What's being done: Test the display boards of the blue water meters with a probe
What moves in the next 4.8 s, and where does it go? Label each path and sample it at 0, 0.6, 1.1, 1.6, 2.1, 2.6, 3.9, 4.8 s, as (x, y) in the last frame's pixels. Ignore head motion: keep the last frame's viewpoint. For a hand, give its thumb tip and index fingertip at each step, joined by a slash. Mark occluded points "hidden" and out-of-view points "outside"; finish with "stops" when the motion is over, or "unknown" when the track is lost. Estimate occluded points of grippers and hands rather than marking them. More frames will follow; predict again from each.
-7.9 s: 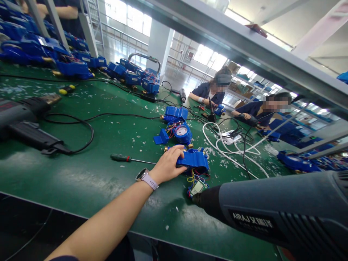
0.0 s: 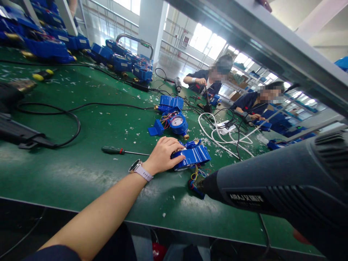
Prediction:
grey heat gun: hidden hidden hidden hidden (259, 189) (250, 179) stops
left hand: (184, 157)/(184, 150) (184, 156)/(184, 150) (184, 156)/(184, 150) (185, 158)/(186, 151) (187, 161)/(189, 154) (197, 199)/(189, 190) (190, 183)/(190, 183) (192, 183)/(193, 183)

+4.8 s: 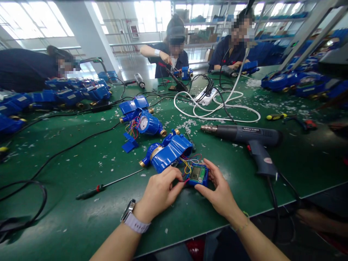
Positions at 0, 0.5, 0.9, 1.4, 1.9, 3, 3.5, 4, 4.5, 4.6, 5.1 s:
left hand: (181, 183)/(181, 183) (181, 183)/(181, 185) (183, 180)/(185, 179) (183, 178)/(185, 178) (184, 179)/(181, 169) (185, 184)/(189, 182) (185, 179)/(186, 179) (184, 177)/(186, 179) (184, 177)/(185, 180) (183, 178)/(185, 181) (181, 180)/(183, 185)
right hand: (196, 183)/(203, 161) (195, 183)/(202, 161) (195, 183)/(200, 161) (195, 185)/(199, 162) (195, 185)/(199, 163) (204, 181)/(200, 162) (204, 182)/(200, 162) (203, 182)/(199, 163) (201, 182)/(200, 162) (201, 182)/(203, 161) (201, 188)/(210, 163)

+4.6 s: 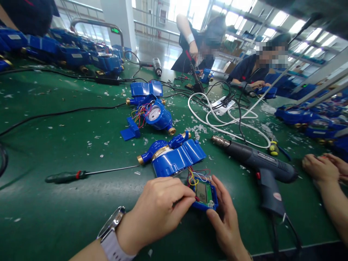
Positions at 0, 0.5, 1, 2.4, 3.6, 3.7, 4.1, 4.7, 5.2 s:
wired display board in blue casing: (204, 194) (209, 194) (210, 194) (212, 192) stops
left hand: (193, 196)/(194, 200) (188, 196)/(187, 202) (187, 192)/(188, 195) (184, 190)/(189, 199) (193, 191)/(186, 201) (193, 191)/(187, 201) (191, 196)/(192, 200) (190, 189)/(189, 202) (190, 191)/(188, 203)
right hand: (209, 204)/(213, 179) (204, 209)/(222, 184) (205, 210)/(226, 185) (208, 205)/(226, 183) (210, 204)/(228, 182) (209, 204)/(228, 182) (210, 204)/(228, 183) (209, 204)/(226, 183) (208, 204)/(224, 183)

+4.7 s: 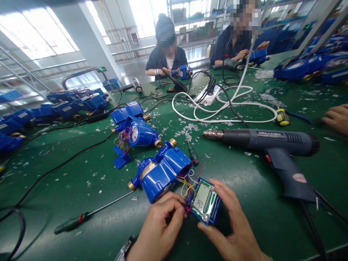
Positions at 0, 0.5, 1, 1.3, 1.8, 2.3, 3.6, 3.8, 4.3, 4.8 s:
left hand: (182, 204)/(185, 219) (183, 207)/(183, 221) (184, 211)/(183, 220) (183, 214)/(186, 214) (187, 215)/(188, 214) (187, 214)/(189, 215) (193, 228)/(208, 231) (189, 227)/(203, 230) (189, 218)/(191, 219) (188, 217)/(189, 225)
right hand: (206, 217)/(214, 189) (205, 217)/(213, 188) (206, 214)/(207, 191) (206, 212)/(202, 194) (208, 213)/(195, 210) (207, 213)/(193, 209) (200, 237)/(204, 244) (197, 226)/(200, 236) (200, 232)/(197, 235) (202, 230)/(199, 234)

